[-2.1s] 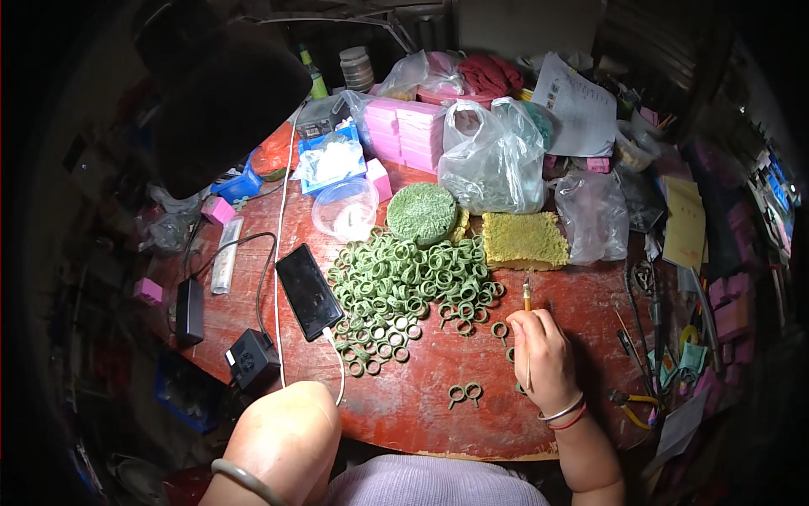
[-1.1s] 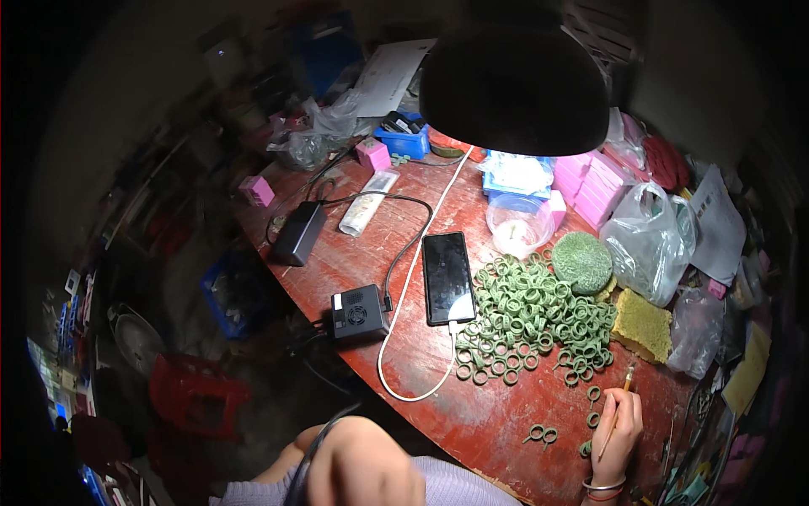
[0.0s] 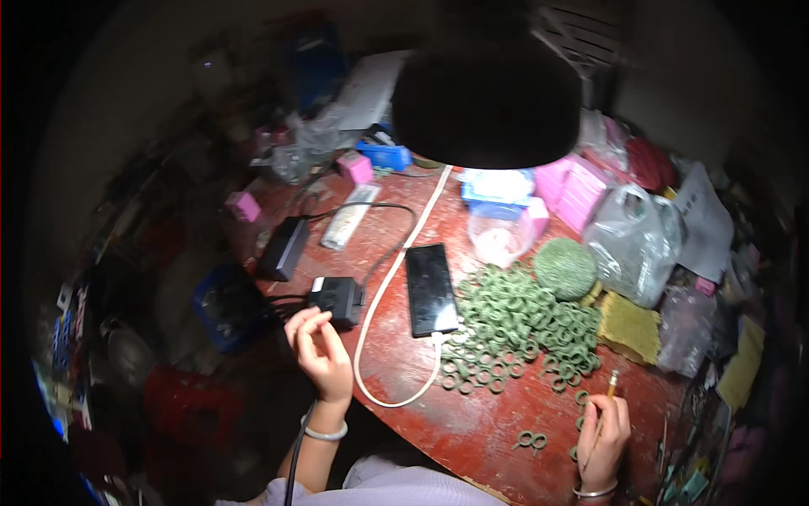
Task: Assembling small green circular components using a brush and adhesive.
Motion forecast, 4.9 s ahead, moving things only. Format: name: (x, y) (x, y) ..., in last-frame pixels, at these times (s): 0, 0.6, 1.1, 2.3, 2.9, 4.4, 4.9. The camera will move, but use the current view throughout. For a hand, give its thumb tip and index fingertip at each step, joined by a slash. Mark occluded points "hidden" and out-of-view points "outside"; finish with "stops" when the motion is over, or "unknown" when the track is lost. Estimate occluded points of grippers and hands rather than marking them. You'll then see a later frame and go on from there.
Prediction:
craft knife with wooden handle: (604, 412) (614, 403) (586, 400) (631, 435) (602, 440) (599, 441) (606, 441)
left hand: (333, 327)/(335, 318) outside outside (574, 402)/(581, 394) stops
right hand: (595, 406)/(595, 403) (601, 395)/(606, 391) (566, 408)/(578, 396) (624, 421)/(612, 417) (595, 430)/(597, 417) (591, 434)/(593, 417) (600, 427)/(603, 413)

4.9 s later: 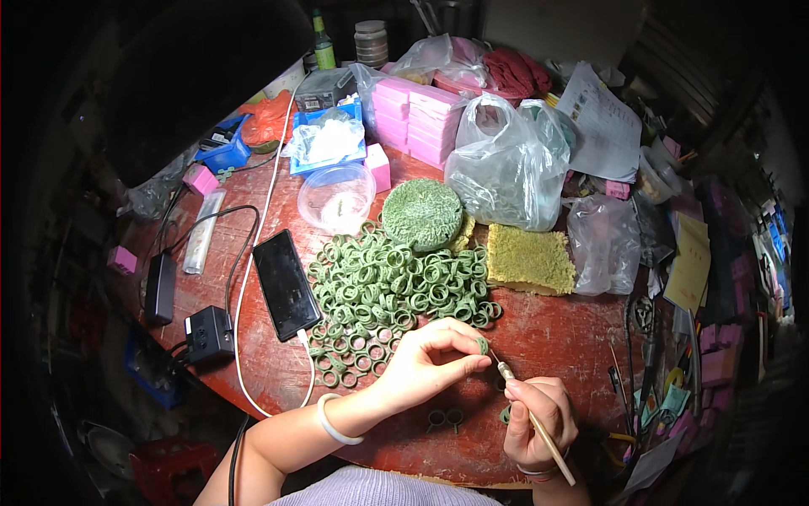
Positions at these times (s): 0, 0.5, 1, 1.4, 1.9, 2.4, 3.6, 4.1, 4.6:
craft knife with wooden handle: (530, 414) (536, 412) (552, 397) (559, 392) (547, 405) (533, 412) (562, 399) (567, 390) (569, 388)
green ring with stem: (483, 345) (484, 350) (486, 354) (488, 356) (487, 356) (487, 355) (492, 363) stops
right hand: (517, 398)/(516, 381) (517, 395)/(514, 384) (527, 388)/(521, 379) (545, 381)/(528, 379) (528, 390)/(523, 380) (521, 398)/(514, 386) (551, 384)/(532, 385) (560, 378)/(538, 380) (558, 379)/(538, 380)

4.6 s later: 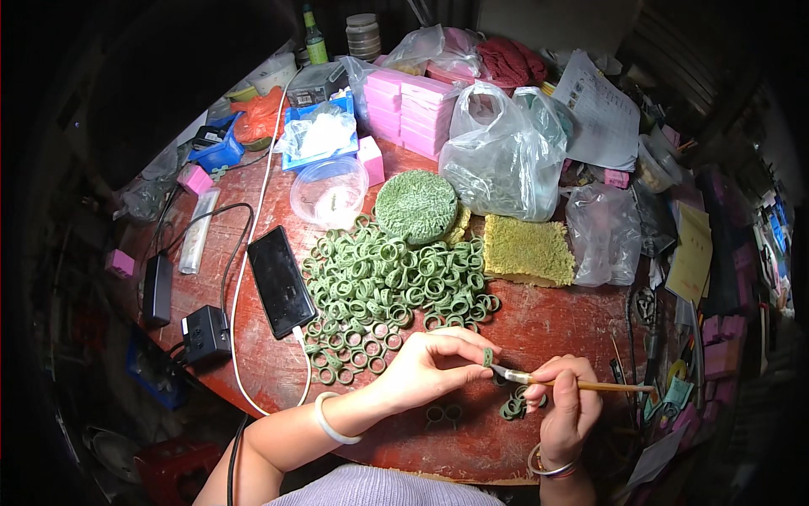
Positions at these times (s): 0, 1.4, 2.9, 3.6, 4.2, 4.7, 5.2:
craft knife with wooden handle: (570, 383) (556, 403) (535, 422) (579, 389) (560, 403) (560, 402) (567, 392)
green ring with stem: (488, 358) (487, 352) (484, 348) (477, 352) (485, 368) (487, 375) (488, 377)
left hand: (484, 377)/(490, 366) (480, 369)/(489, 359) (478, 366)/(483, 356) (483, 369)/(485, 362) (487, 382)/(490, 371) (489, 389)/(490, 380) (487, 392)/(489, 382)
right hand: (558, 373)/(537, 375) (540, 389)/(528, 383) (521, 395)/(519, 381) (566, 374)/(543, 380) (535, 389)/(527, 384) (538, 389)/(527, 389) (553, 380)/(535, 392)

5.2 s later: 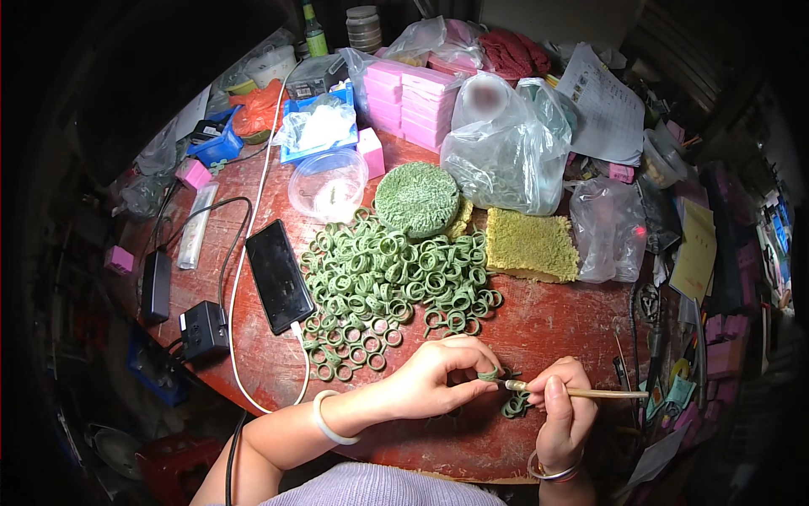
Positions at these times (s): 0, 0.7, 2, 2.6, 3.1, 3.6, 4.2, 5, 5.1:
craft knife with wooden handle: (570, 392) (562, 404) (575, 388) (557, 408) (538, 416) (547, 419) (552, 418) (547, 421) (544, 423)
green ring with stem: (489, 374) (496, 362) (494, 360) (492, 355) stops
left hand: (489, 390)/(490, 380) (490, 376)/(494, 367) (488, 379)/(495, 368) (487, 373)/(490, 362) unknown
right hand: (556, 380)/(537, 391) (539, 390)/(534, 387) (562, 372)/(542, 378) (534, 392)/(532, 384) (524, 399)/(521, 388) (529, 412)/(527, 395) (535, 415)/(533, 396) (524, 402)/(524, 392) (520, 404)/(521, 392)

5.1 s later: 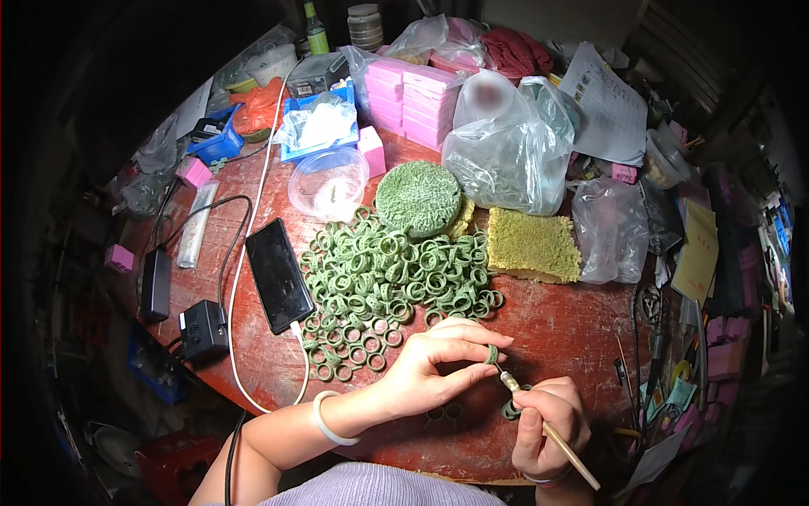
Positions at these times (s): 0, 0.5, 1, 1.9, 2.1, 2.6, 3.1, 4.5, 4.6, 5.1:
craft knife with wooden handle: (545, 425) (559, 416) (565, 404) (565, 408) (566, 410) (544, 420) (534, 428) (550, 420) (550, 419) (542, 422)
green ring with stem: (492, 354) (492, 355) (489, 354) (485, 351) (484, 353) (483, 356) (481, 355) (481, 345) stops
green ring with stem: (502, 376) (502, 376) (498, 374) (494, 352) (494, 353) (493, 354) (491, 354) (492, 346) stops
left hand: (489, 374)/(496, 360) (484, 374)/(495, 360) (477, 393)/(486, 376) (488, 371)/(493, 358) (479, 367)/(492, 355) (482, 368)/(490, 361) (476, 370)/(487, 358) (486, 366)/(492, 356) stops
right hand: (521, 406)/(522, 394) (532, 401)/(533, 390) (548, 385)/(542, 373) (542, 393)/(538, 381) (544, 396)/(542, 382) (525, 406)/(524, 389) (521, 412)/(516, 396) (533, 409)/(528, 395) (534, 406)/(530, 393) (525, 405)/(521, 391)

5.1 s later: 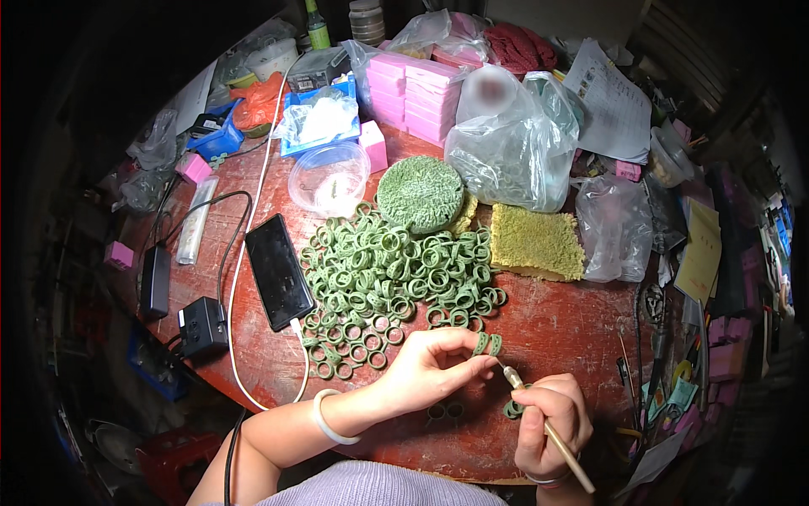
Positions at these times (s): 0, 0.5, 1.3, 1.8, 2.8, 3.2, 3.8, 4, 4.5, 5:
craft knife with wooden handle: (545, 423) (568, 415) (564, 414) (555, 422) (553, 421) (555, 416) (563, 414) (559, 413) stops
green ring with stem: (454, 410) (470, 388) (496, 349) (496, 352) (497, 350) (496, 349) (496, 350) (496, 351) (497, 354) (493, 347)
left hand: (488, 361)/(494, 357) (472, 432)/(460, 409) (490, 370)/(500, 360) (488, 371)/(496, 361) (490, 370)/(499, 354) (488, 368)/(498, 358) (490, 369)/(492, 361) (489, 369)/(486, 362) (486, 374)/(492, 359) (491, 367)/(488, 362)
right hand: (527, 406)/(524, 392) (546, 398)/(543, 388) (540, 394)/(538, 383) (532, 405)/(529, 393) (531, 404)/(530, 389) (531, 397)/(529, 386) (541, 394)/(535, 385) (535, 393)/(533, 384) stops

